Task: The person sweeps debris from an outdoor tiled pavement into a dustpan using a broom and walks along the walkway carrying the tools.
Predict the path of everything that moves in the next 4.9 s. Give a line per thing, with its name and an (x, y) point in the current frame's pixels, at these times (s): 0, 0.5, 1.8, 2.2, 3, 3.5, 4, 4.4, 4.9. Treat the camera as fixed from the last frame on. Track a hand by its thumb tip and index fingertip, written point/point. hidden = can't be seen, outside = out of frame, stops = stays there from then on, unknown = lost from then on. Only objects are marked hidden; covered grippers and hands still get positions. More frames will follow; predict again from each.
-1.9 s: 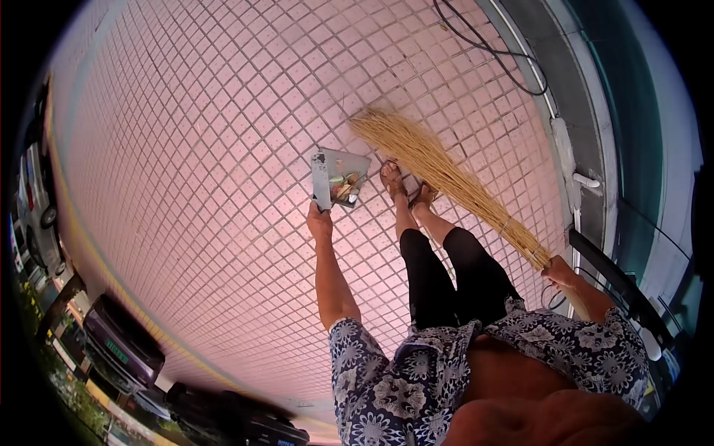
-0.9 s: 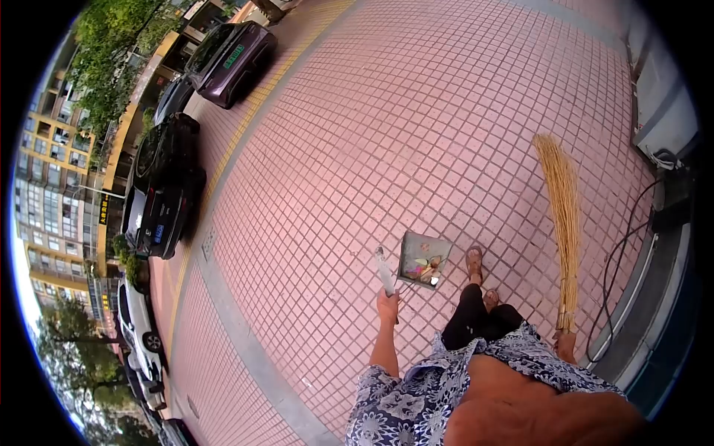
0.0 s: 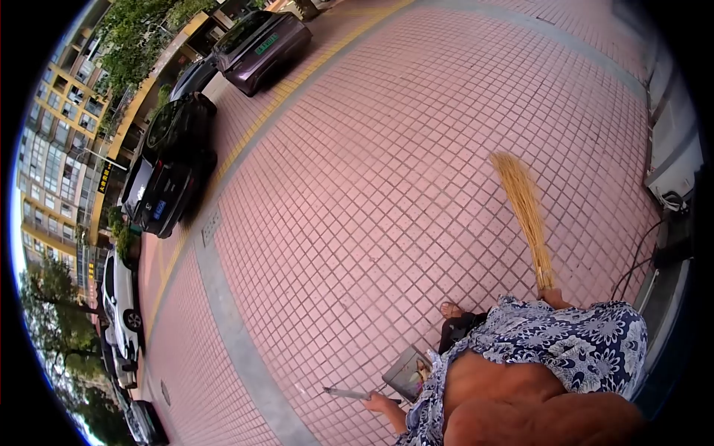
straw broom: (535, 234) (488, 205) (419, 73) (407, 61) (393, 25) (391, 17) (374, 3) outside outside
gray metal dustpan with long handle: (408, 374) (378, 308) (335, 131) (325, 98) (331, 58) (331, 29) (328, 14) (329, 12) (325, 4)
left hand: (368, 391)/(370, 392) (357, 348)/(358, 350) (323, 124)/(322, 126) (319, 98)/(318, 100) (313, 61)/(313, 63) (318, 31)/(318, 32) (314, 15)/(313, 15) (315, 12)/(314, 13) (316, 5)/(316, 5)
right hand: (541, 300)/(537, 299) (505, 264)/(506, 263) (417, 106)/(420, 107) (399, 87)/(400, 90) (394, 37)/(394, 37) (387, 25)/(389, 26) (373, 8)/(373, 7) (364, 1)/(365, 1) outside

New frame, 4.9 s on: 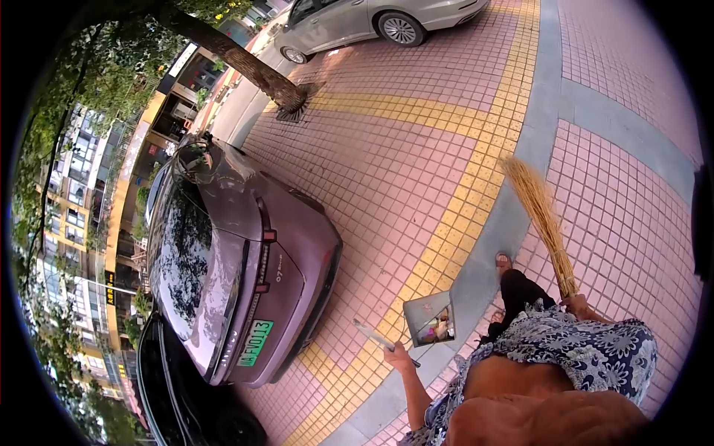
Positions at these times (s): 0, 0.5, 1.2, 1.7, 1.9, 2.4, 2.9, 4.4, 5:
straw broom: (552, 237) (470, 124) (400, 81) (372, 60) (363, 51) (351, 44) (344, 41) (322, 41) (340, 62)
gray metal dustpan with long handle: (430, 319) (378, 193) (334, 132) (314, 94) (307, 79) (304, 67) (297, 56) (289, 44) (307, 55)
left hand: (397, 342)/(396, 345) (345, 216)/(346, 220) (311, 139)/(311, 145) (293, 102)/(293, 105) (285, 87)/(286, 89) (284, 74)/(284, 75) (282, 61)/(282, 63) (279, 49)/(278, 50) (295, 56)/(294, 57)
right hand: (561, 303)/(565, 304) (489, 165)/(495, 165) (411, 103)/(414, 104) (378, 72)/(380, 73) (369, 60)/(371, 60) (355, 51)/(357, 51) (343, 49)/(344, 48) (314, 49)/(314, 49) (322, 72)/(321, 73)

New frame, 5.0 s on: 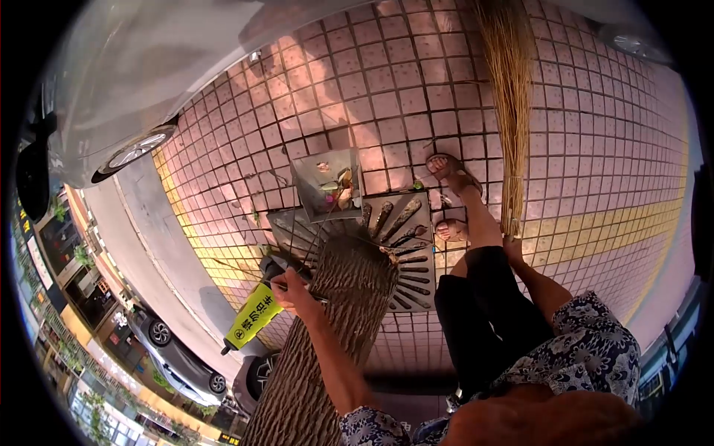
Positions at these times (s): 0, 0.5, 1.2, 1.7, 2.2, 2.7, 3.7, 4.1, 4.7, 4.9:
straw broom: (514, 139) (490, 154) (342, 118) (376, 76) (525, 129) (616, 247) (604, 233) (601, 270) (622, 277) (612, 279)
gray metal dustpan with long handle: (329, 186) (359, 155) (350, 178) (345, 178) (360, 188) (454, 229) (568, 148) (558, 167) (567, 199) (559, 193)
left hand: (288, 268)/(291, 277) (302, 244)/(304, 257) (313, 267)/(320, 279) (307, 265)/(314, 283) (331, 274)/(327, 282) (413, 282)/(399, 288) (548, 170)/(539, 168) (535, 190)/(527, 189) (550, 206)/(545, 195) (545, 198)/(540, 193)
right hand: (504, 239)/(506, 246) (546, 268)/(549, 270) (380, 138)/(388, 142) (383, 88)/(394, 100) (557, 224)/(557, 236) (608, 366)/(604, 367) (628, 328)/(626, 326) (612, 370)/(612, 367) (597, 375)/(597, 372) (603, 366)/(602, 363)

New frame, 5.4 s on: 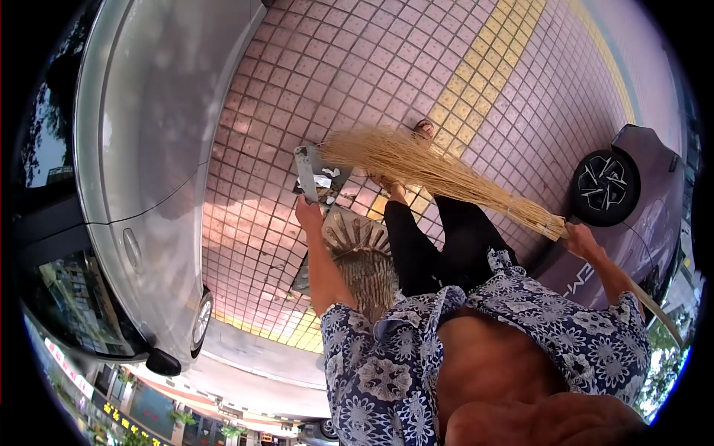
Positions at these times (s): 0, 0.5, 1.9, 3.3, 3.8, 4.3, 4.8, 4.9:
straw broom: (463, 184) (540, 187) (600, 200) hidden hidden hidden hidden hidden
gray metal dustpan with long handle: (321, 178) (389, 126) (608, 31) hidden hidden hidden hidden hidden
left hand: (314, 198)/(309, 197) (350, 171)/(340, 167) outside unknown
right hand: (568, 239)/(569, 233) (568, 250)/(567, 245) (583, 190)/(583, 191) (677, 117)/(677, 120) unknown

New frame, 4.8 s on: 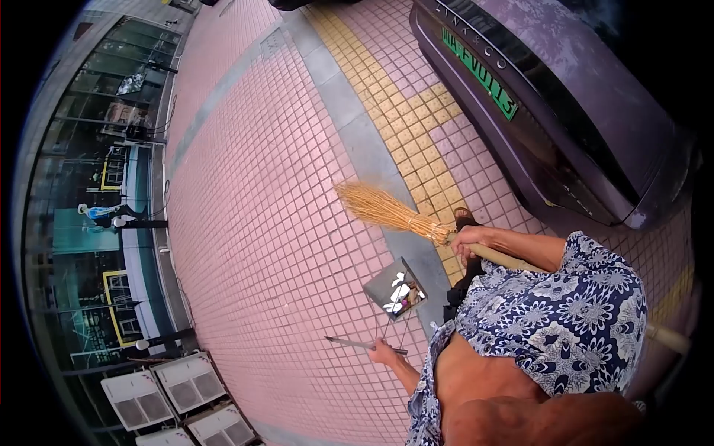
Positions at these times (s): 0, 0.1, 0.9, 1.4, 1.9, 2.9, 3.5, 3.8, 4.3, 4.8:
straw broom: (424, 226) (401, 210) (346, 44) (275, 46) (272, 26) (242, 24) stops
gray metal dustpan with long handle: (395, 290) (377, 275) (322, 168) (263, 123) (247, 91) (224, 63) (217, 53) (218, 48) (220, 48) (223, 52)
left hand: (379, 338)/(378, 342) (361, 327)/(360, 332) (278, 204)/(276, 205) (242, 147)/(240, 149) (226, 109)/(224, 110) (211, 72)/(210, 73) (207, 60)/(205, 62) (205, 56)/(204, 58) (211, 54)/(211, 56) (216, 57)/(216, 58)
right hand: (452, 250)/(457, 248) (427, 233)/(432, 228) (353, 63)/(361, 61) (279, 56)/(282, 54) (274, 32)/(278, 29) (247, 23)/(250, 24) (244, 22)/(247, 23) (245, 21)/(247, 21) (241, 21)/(243, 21) (237, 21)/(239, 20)

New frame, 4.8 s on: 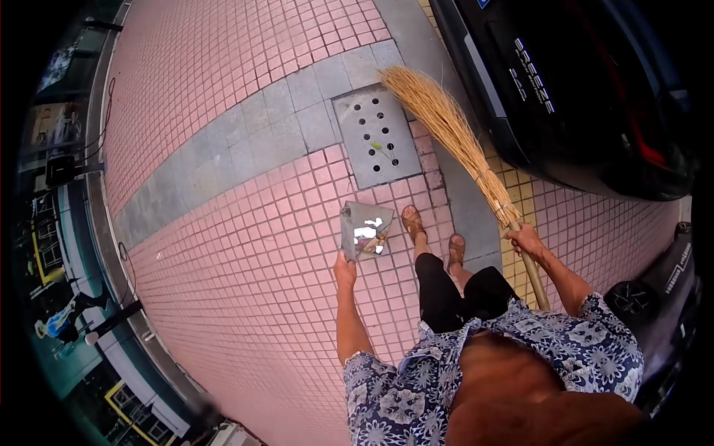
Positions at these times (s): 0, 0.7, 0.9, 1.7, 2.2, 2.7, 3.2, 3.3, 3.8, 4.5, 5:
straw broom: (477, 167) (448, 246) (451, 240) (437, 131) (425, 38) outside outside outside outside hidden hidden
gray metal dustpan with long handle: (368, 230) (348, 204) (341, 206) (343, 223) (320, 159) (294, 45) outside outside outside hidden hidden
left hand: (352, 257)/(348, 254) (339, 227)/(339, 222) (340, 236)/(339, 232) (332, 251)/(329, 248) (298, 188)/(294, 191) (255, 69)/(252, 70) outside outside outside unknown
right hand: (508, 235)/(510, 235) (532, 305)/(532, 302) (544, 321)/(545, 320) (512, 242)/(512, 237) (469, 109)/(473, 111) outside/(427, 3) outside outside outside unknown

